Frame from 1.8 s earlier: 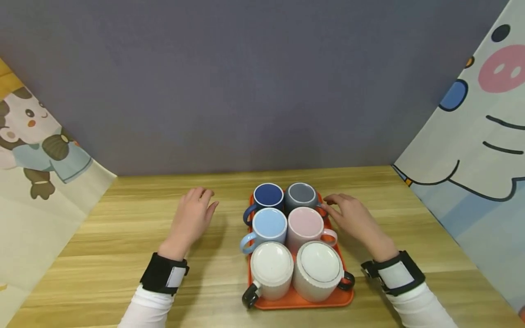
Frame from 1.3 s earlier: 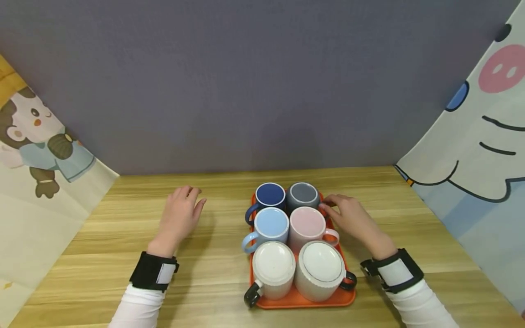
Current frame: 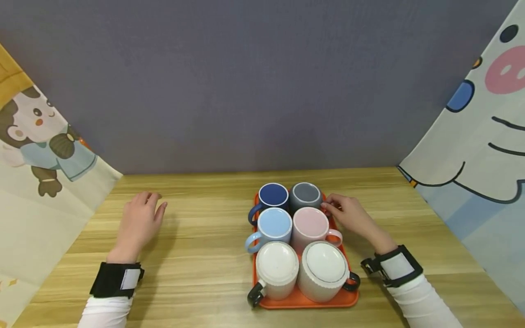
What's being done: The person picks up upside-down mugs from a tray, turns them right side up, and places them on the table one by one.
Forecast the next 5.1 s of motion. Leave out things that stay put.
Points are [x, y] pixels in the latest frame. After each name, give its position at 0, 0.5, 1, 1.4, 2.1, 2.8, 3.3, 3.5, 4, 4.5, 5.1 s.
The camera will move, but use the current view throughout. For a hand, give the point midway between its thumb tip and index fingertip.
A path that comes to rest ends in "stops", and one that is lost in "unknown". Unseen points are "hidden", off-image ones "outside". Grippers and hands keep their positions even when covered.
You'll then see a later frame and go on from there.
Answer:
gray mug with white interior: [306, 196] [306, 196] [305, 195] [306, 194] [313, 184] [318, 170] [319, 164] [316, 160] [314, 154] [313, 147] [315, 140]
left hand: [162, 203] [149, 207] [154, 208] [159, 204] [179, 192] [206, 181] [225, 177] [231, 176] [245, 173] [260, 169] [277, 165]
right hand: [326, 208] [327, 210] [326, 209] [327, 205] [336, 191] [342, 179] [343, 175] [340, 172] [338, 167] [338, 161] [340, 156]

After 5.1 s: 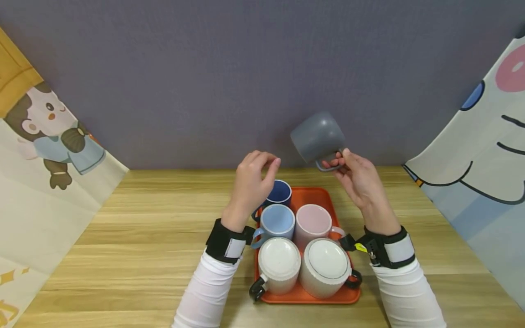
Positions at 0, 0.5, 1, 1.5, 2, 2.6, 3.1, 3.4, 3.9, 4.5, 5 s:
gray mug with white interior: [317, 138] [312, 132] [308, 128] [299, 136] [292, 139] [293, 139] [293, 140] [291, 142] [291, 141] [292, 142] [281, 139]
left hand: [280, 162] [288, 160] [296, 159] [303, 171] [296, 168] [294, 165] [290, 162] [287, 162] [289, 162] [292, 163] [279, 158]
right hand: [343, 154] [339, 150] [334, 148] [325, 158] [315, 161] [313, 162] [309, 165] [306, 167] [307, 166] [300, 172] [308, 169]

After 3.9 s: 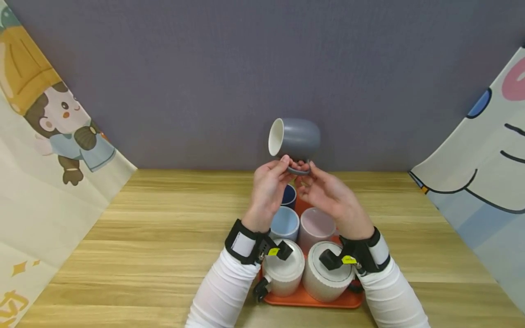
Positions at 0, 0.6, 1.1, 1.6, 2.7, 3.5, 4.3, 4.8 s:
gray mug with white interior: [294, 139] [294, 139] [285, 136] [250, 135] [225, 149] [216, 158] [215, 164] [217, 168]
left hand: [292, 159] [295, 160] [283, 155] [255, 153] [225, 162] [217, 168] [215, 171] [217, 174]
right hand: [309, 163] [303, 169] [310, 166] [343, 153] [360, 174] [363, 192] [373, 200] [376, 201]

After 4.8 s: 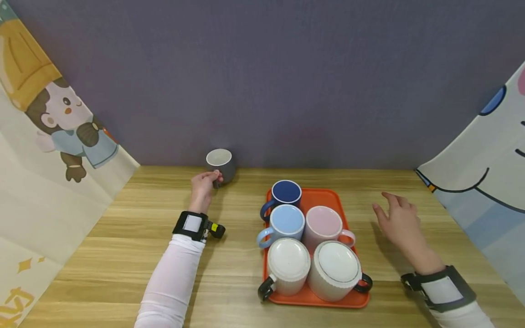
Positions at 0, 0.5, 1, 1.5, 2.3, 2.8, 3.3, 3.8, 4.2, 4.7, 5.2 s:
left hand: [220, 172] [220, 174] [221, 175] [215, 171] [235, 163] [249, 171] [262, 180] [275, 201] [281, 197] [281, 196] [278, 203]
right hand: [385, 201] [387, 202] [386, 202] [385, 201] [372, 186] [361, 185] [353, 184] [350, 188] [344, 174] [340, 173] [340, 181]

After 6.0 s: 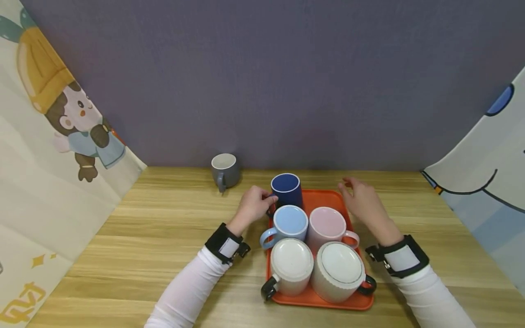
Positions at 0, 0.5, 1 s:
dark blue mug: [287, 190] [282, 176] [284, 158]
left hand: [277, 203] [275, 186] [276, 171]

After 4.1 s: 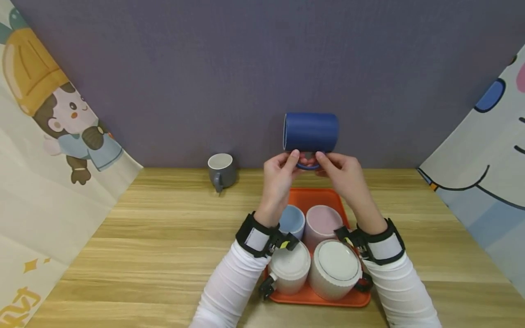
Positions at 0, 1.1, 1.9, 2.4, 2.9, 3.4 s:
dark blue mug: [311, 132] [310, 132] [306, 134] [306, 135] [301, 132] [295, 144]
left hand: [304, 152] [307, 156] [309, 159] [309, 160] [297, 159] [272, 171]
right hand: [318, 156] [321, 154] [326, 153] [328, 150] [321, 145] [308, 153]

